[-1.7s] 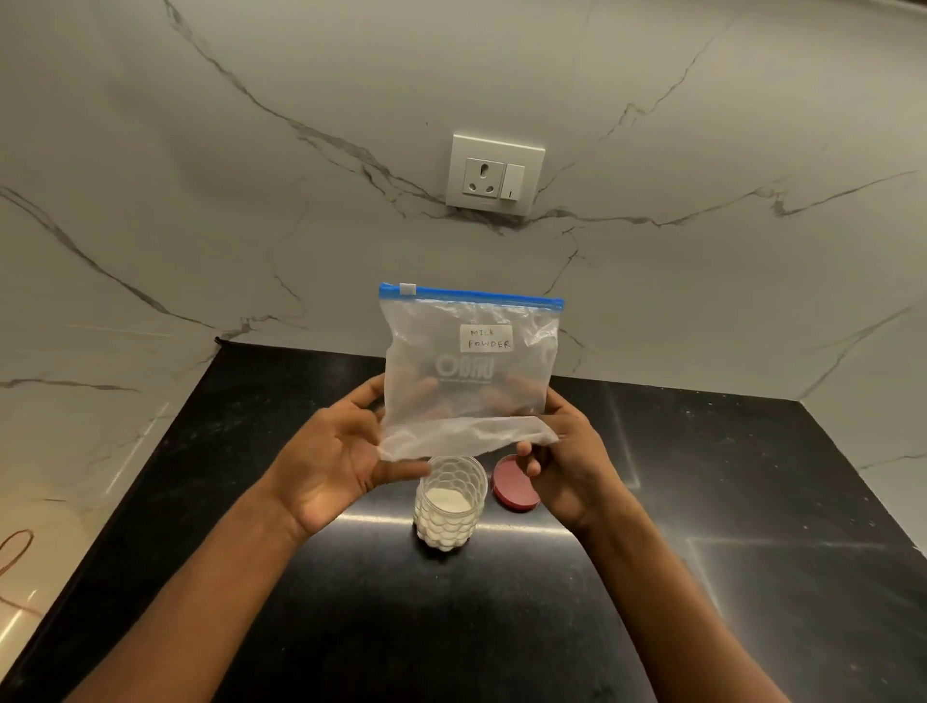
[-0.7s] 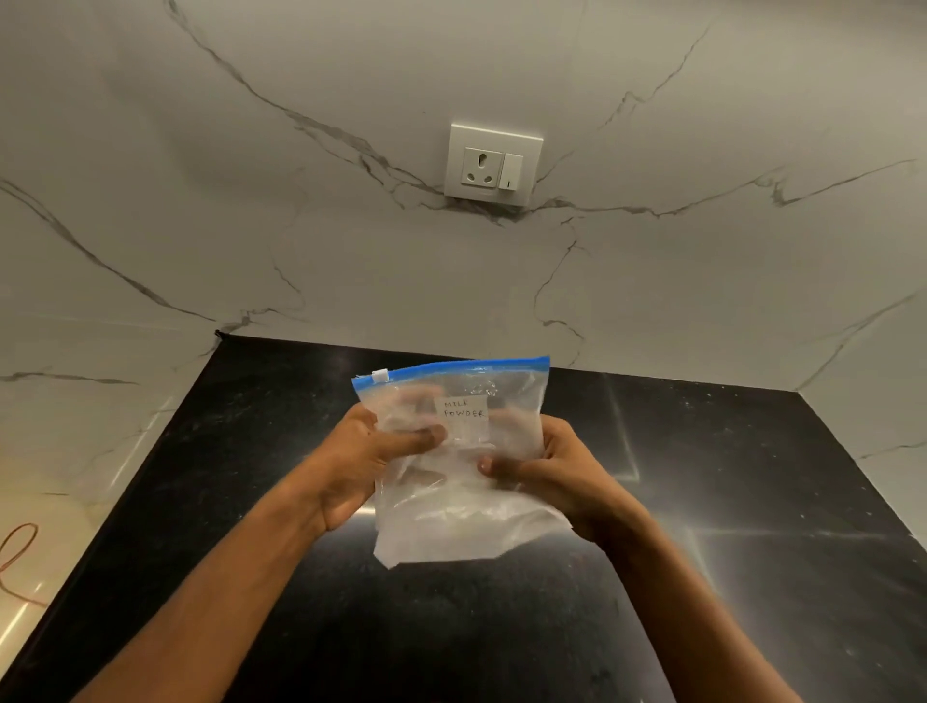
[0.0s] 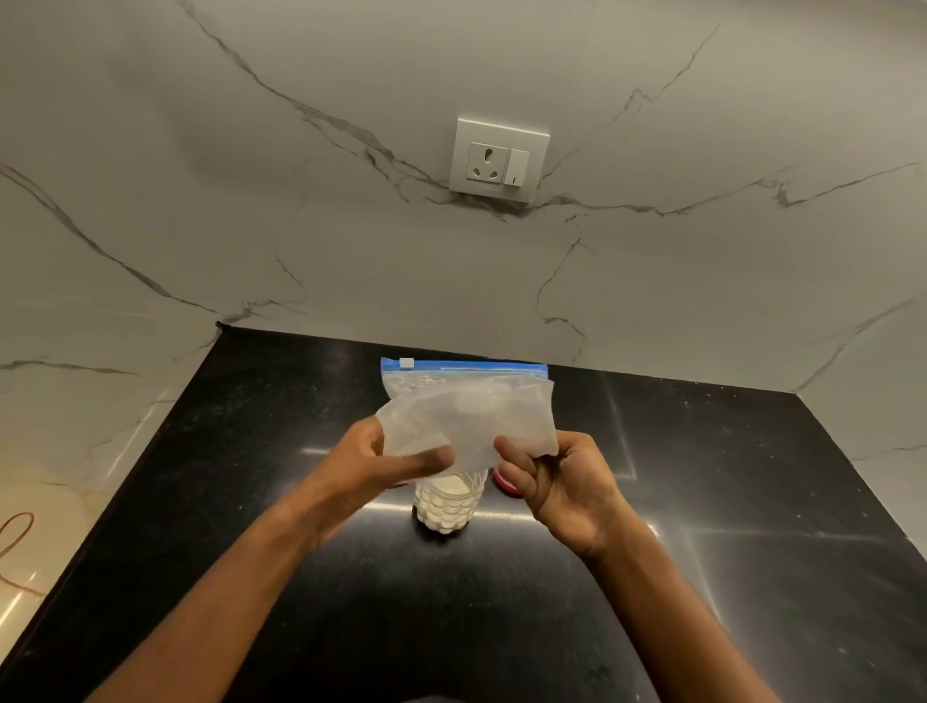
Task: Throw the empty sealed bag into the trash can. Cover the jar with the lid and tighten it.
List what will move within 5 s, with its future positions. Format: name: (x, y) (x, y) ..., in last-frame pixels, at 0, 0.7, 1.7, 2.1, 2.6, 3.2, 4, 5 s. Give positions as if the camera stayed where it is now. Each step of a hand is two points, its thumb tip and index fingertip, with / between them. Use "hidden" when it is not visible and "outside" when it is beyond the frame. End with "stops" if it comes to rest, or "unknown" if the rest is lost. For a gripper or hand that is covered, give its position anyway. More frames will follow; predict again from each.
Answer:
clear zip bag with blue seal: (468, 415) (463, 409) (145, 529) outside outside outside hidden hidden
clear textured jar with white powder: (448, 499) (448, 499) (448, 499) (448, 499) (448, 499) (448, 499) (448, 499) (456, 473)
left hand: (447, 456)/(440, 405) (469, 445)/(445, 398) (94, 502)/(128, 488) outside outside outside outside (492, 515)/(446, 440)
right hand: (528, 441)/(502, 428) (465, 423)/(469, 409) (201, 607)/(213, 497) outside outside outside outside (502, 492)/(497, 437)

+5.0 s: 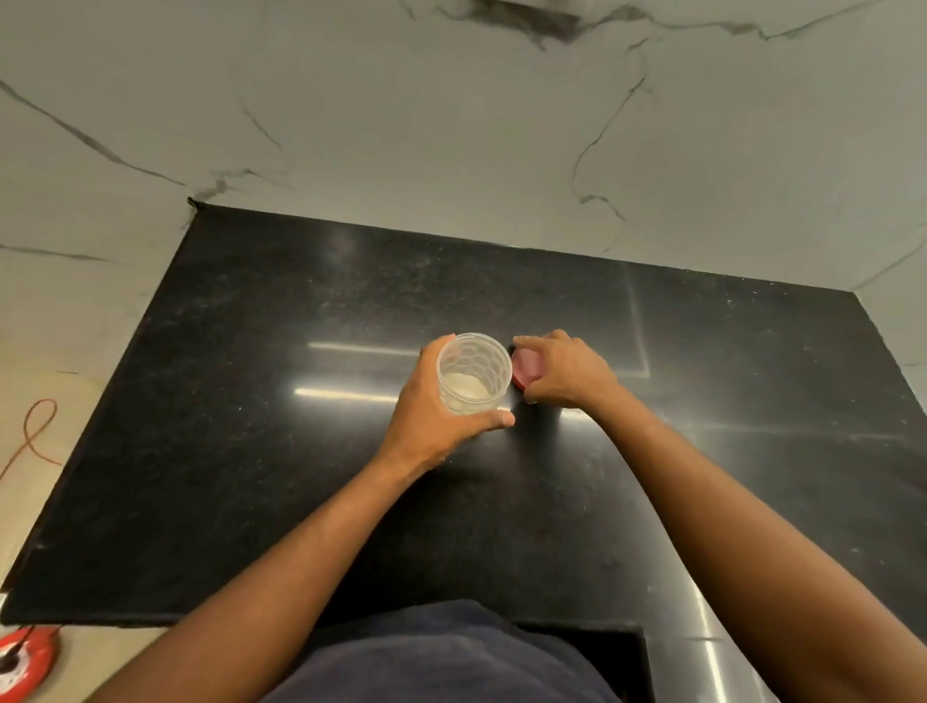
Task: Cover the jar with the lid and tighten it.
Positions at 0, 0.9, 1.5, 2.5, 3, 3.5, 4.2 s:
clear textured jar with white powder: (472, 377) (467, 393) (464, 401) (464, 404) stops
round red jar lid: (529, 368) (473, 367) (469, 370) (468, 374) (468, 375) (466, 375) (471, 383)
left hand: (513, 423)/(461, 341) (504, 419)/(461, 346) (504, 423)/(461, 351) (502, 423)/(465, 349) (506, 424)/(470, 350) (504, 424)/(462, 355) (508, 434)/(467, 359)
right hand: (521, 395)/(516, 336) (455, 407)/(481, 359) (425, 369)/(502, 350) (425, 379)/(486, 351) (432, 350)/(500, 355) (444, 347)/(485, 348) (484, 415)/(431, 365)

